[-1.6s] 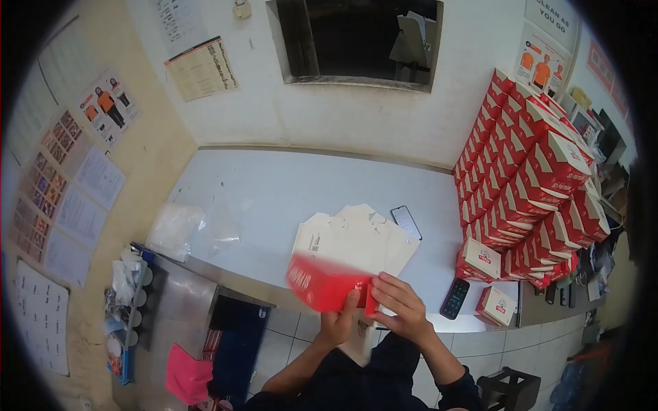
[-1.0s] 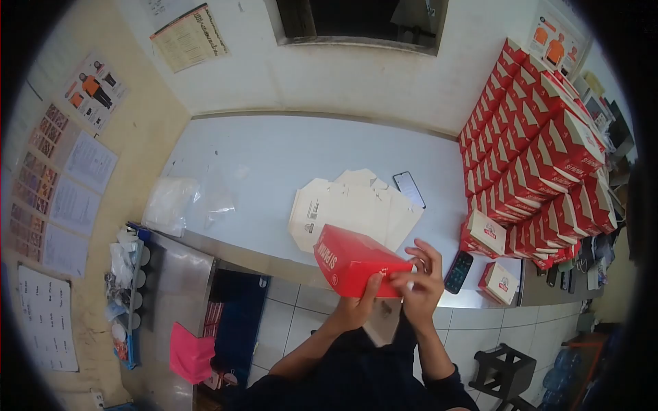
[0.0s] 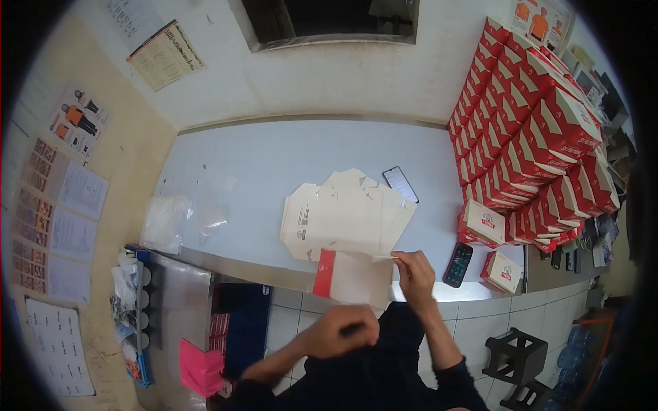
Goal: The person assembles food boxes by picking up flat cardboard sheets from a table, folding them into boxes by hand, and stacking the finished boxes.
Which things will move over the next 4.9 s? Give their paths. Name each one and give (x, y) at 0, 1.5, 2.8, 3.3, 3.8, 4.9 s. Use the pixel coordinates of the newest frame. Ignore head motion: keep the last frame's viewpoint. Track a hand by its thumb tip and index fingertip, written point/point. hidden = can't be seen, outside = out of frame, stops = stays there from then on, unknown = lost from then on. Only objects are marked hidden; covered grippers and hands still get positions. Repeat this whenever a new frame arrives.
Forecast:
red and cream cardboard food box: (353, 277) (354, 259) (350, 261) (350, 259) (347, 251) (510, 273)
red and cream cardboard food box: (331, 220) (331, 220) (331, 220) (331, 220) (331, 220) (349, 233)
left hand: (366, 325)/(380, 321) (330, 263)/(323, 250) (333, 281)/(336, 266) (328, 248)/(325, 249) (328, 245)/(324, 245) (347, 250)/(349, 248)
right hand: (401, 256)/(402, 249) (379, 263)/(381, 245) (372, 278)/(364, 266) (373, 277)/(365, 268) (350, 272)/(347, 253) (391, 279)/(396, 247)

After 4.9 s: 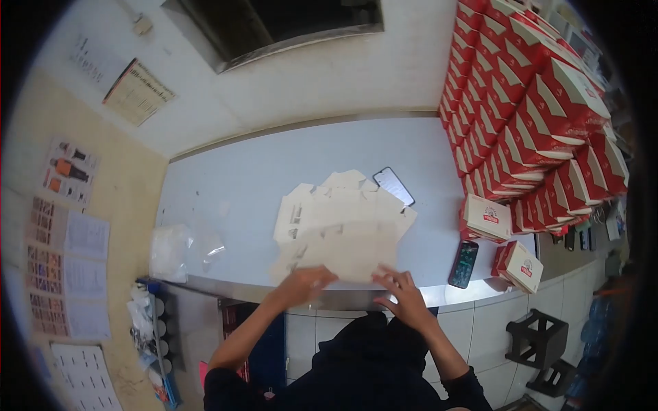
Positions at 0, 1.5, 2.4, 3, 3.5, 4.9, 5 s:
red and cream cardboard food box: (337, 253) (308, 324) (329, 292) (351, 343) (351, 334) (327, 282) (330, 284)
left hand: (330, 279)/(332, 275) (315, 328)/(318, 317) (333, 336)/(329, 315) (341, 373)/(350, 355) (358, 378)/(363, 359) (304, 282)/(313, 276) (306, 285)/(315, 277)
right hand: (380, 302)/(381, 271) (349, 322)/(328, 303) (347, 340)/(339, 315) (375, 354)/(370, 340) (359, 364)/(351, 357) (342, 331)/(327, 314) (344, 335)/(327, 318)

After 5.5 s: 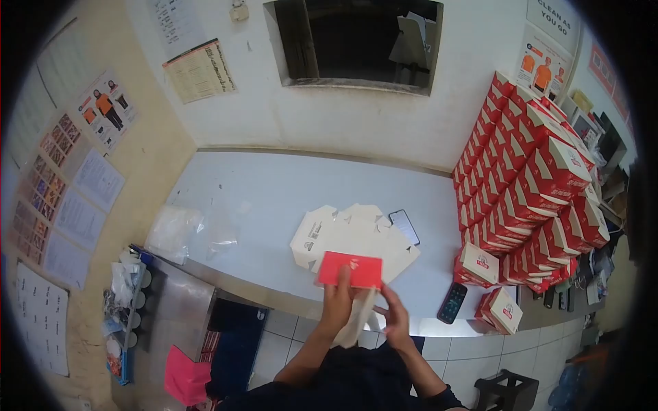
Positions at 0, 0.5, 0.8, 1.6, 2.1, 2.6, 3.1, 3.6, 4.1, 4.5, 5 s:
red and cream cardboard food box: (350, 279) (347, 299) (351, 322) (363, 289) (363, 298) (361, 298) (363, 297) (391, 300) (405, 290) (401, 298) (399, 295)
left hand: (344, 266)/(352, 261) (382, 348)/(386, 342) (337, 320)/(341, 313) (335, 299)/(337, 283) (346, 308)/(336, 294) (343, 322)/(347, 304) (339, 321)/(346, 310) (372, 292)/(367, 279) (382, 313)/(386, 294) (377, 315)/(384, 311) (377, 315)/(385, 306)
right hand: (376, 318)/(381, 285) (396, 297)/(391, 288) (410, 313)/(406, 306) (391, 298)/(390, 285) (388, 311)/(389, 295) (377, 325)/(378, 301) (378, 323)/(376, 304) (392, 317)/(391, 304) (417, 307)/(420, 300) (406, 322)/(409, 311) (396, 319)/(401, 303)

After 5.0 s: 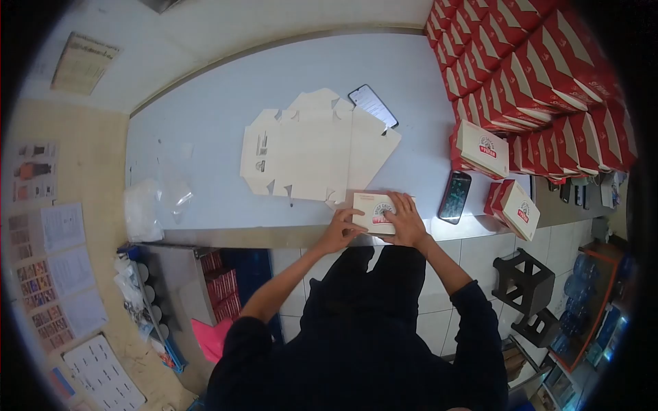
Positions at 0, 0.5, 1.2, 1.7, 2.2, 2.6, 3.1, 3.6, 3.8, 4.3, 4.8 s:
red and cream cardboard food box: (378, 213) (520, 204) (526, 207) stops
red and cream cardboard food box: (299, 154) (297, 153) (297, 177) (306, 287) (320, 320) (331, 306) (272, 258) (263, 254) (281, 252) (289, 242) (331, 293)
left hand: (359, 236)/(366, 223) (317, 198)/(324, 179) (309, 168)/(308, 165) (306, 281)/(308, 281) (336, 348)/(349, 315) (360, 355)/(376, 323) (294, 269)/(303, 257) (268, 281)/(282, 263) (265, 271)/(287, 251) (279, 268)/(290, 251) (338, 334)/(343, 316)
right hand: (384, 236)/(386, 215) (520, 234)/(536, 208) (350, 193)/(341, 175) (361, 270)/(362, 269) (352, 328)/(344, 324) (355, 267)/(354, 239) (317, 298)/(305, 255) (312, 328)/(287, 318) (313, 299)/(295, 281) (324, 308)/(303, 288) (347, 318)/(338, 303)

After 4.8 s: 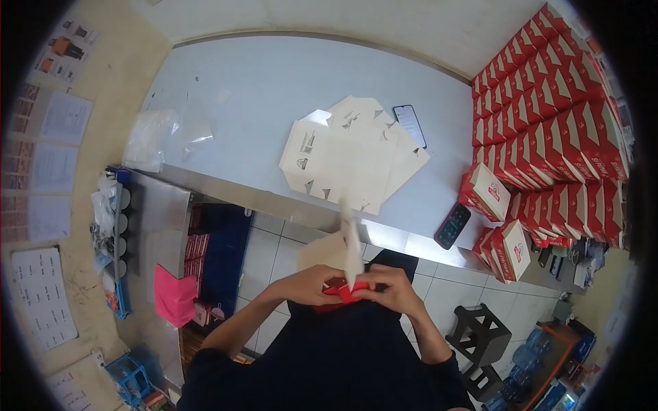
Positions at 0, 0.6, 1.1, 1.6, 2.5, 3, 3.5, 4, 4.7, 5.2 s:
red and cream cardboard food box: (341, 265) (363, 250) (362, 164) (334, 198) (346, 194) (335, 266) (358, 233) (358, 181) (356, 192) (358, 193)
left hand: (345, 303)/(351, 287) (344, 305)/(360, 291) (331, 162)/(346, 156) (313, 159)/(332, 156) (332, 196)/(358, 191) (328, 250)/(333, 236) (329, 209)/(326, 199) (328, 180)/(330, 165) (334, 192)/(330, 174) (333, 194)/(332, 180)
right hand: (360, 287)/(357, 269) (388, 263)/(388, 244) (349, 235)/(351, 226) (370, 233)/(362, 206) (412, 208)/(413, 200) (408, 245)/(404, 233) (400, 219)/(391, 204) (389, 192)/(392, 174) (394, 201)/(384, 181) (387, 198)/(390, 181)

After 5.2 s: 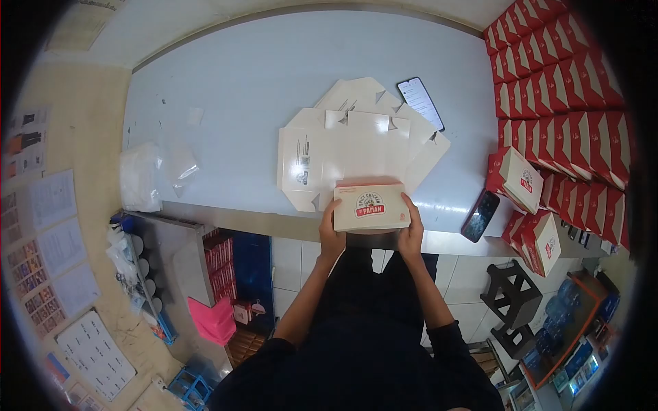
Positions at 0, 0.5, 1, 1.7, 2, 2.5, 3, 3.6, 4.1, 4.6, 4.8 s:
red and cream cardboard food box: (544, 242) (544, 242) (544, 242) (544, 242) (544, 242) (544, 242) (547, 234) (510, 176) (433, 175) (469, 199) (503, 189)
red and cream cardboard food box: (370, 207) (371, 202) (372, 198) (383, 194) (404, 207) stops
red and cream cardboard food box: (518, 180) (518, 180) (518, 180) (518, 180) (518, 180) (530, 180) (548, 199) (548, 199) (512, 206) (535, 193) (542, 190)
left hand: (342, 216)/(337, 201) (339, 227)/(352, 214) (345, 229)/(351, 212) (344, 191)/(327, 168) (490, 179)/(469, 150) (521, 174)/(503, 158) (535, 241)/(529, 225) (476, 176)/(468, 156) (385, 186)/(377, 166) (425, 202)/(420, 183) (467, 194)/(459, 177)
right hand: (404, 216)/(406, 196) (397, 226)/(394, 211) (404, 222)/(400, 209) (401, 216)/(412, 194) (525, 217)/(518, 215) (534, 270)/(530, 277) (554, 256)/(555, 255) (517, 250)/(525, 257) (523, 216)/(512, 208) (514, 204)/(526, 189) (533, 210)/(538, 198)

